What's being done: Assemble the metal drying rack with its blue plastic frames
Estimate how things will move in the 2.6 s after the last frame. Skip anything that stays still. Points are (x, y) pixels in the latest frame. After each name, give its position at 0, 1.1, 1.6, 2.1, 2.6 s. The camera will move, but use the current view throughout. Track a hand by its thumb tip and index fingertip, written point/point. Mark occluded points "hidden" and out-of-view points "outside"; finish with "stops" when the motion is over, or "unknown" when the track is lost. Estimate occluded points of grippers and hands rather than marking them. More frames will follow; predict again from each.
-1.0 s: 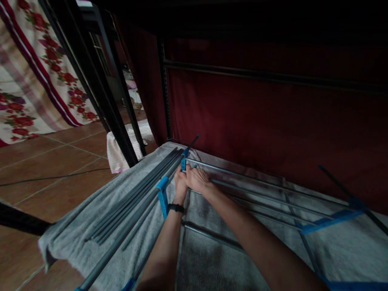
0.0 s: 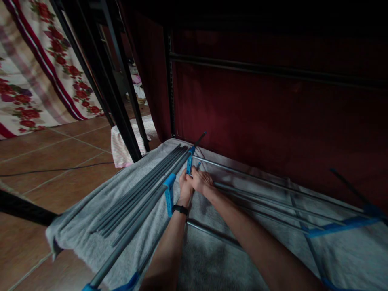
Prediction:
right hand: (185, 181)/(191, 172) (189, 177)/(189, 175) (190, 174)/(191, 175) (192, 175)/(192, 173) (195, 158)/(193, 177)

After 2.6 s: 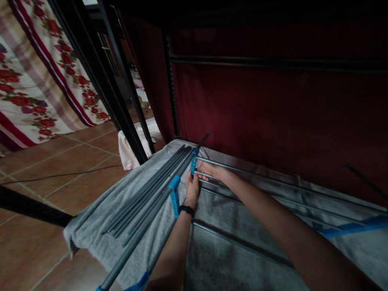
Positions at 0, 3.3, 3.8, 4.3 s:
right hand: (198, 158)/(197, 177) (188, 175)/(196, 173) (194, 173)/(197, 169) (205, 179)/(204, 167)

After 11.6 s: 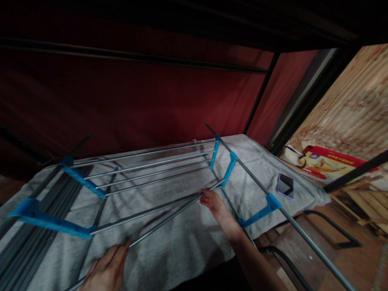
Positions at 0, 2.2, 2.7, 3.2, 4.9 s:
gray metal rod: (162, 223) (167, 206) (165, 208) (166, 205) (166, 203)
left hand: (123, 258)/(132, 242) (163, 210)/(168, 206) (158, 224)/(167, 208) (84, 235)/(74, 228) (86, 229)/(87, 226)
right hand: (204, 192)/(203, 193) (144, 206)/(134, 205) (107, 227)/(101, 229) (98, 231)/(92, 230) (75, 238)/(76, 235)

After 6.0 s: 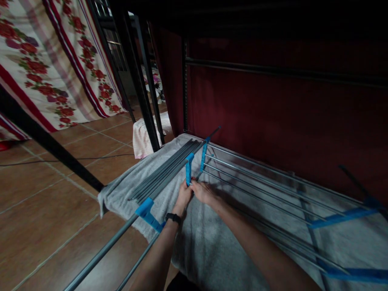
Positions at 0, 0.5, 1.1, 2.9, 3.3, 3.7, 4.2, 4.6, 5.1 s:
gray metal rod: (251, 217) (250, 219) (254, 219) (252, 218) (254, 218) (255, 218) (255, 219) (255, 219) (258, 221)
left hand: (194, 185)/(194, 181) (193, 187)/(194, 179) (193, 185)/(193, 179) (192, 183)/(192, 183) (191, 183)/(191, 181) (192, 189)/(188, 178) (189, 194)/(187, 178) (189, 195)/(186, 179) (194, 218)/(195, 204)
right hand: (191, 187)/(190, 186) (192, 187)/(190, 186) (205, 196)/(204, 184) (276, 233)/(275, 227) (276, 234)/(275, 226) (274, 235)/(275, 226) (273, 233)/(276, 230) (273, 233)/(275, 229) (261, 254)/(255, 240)

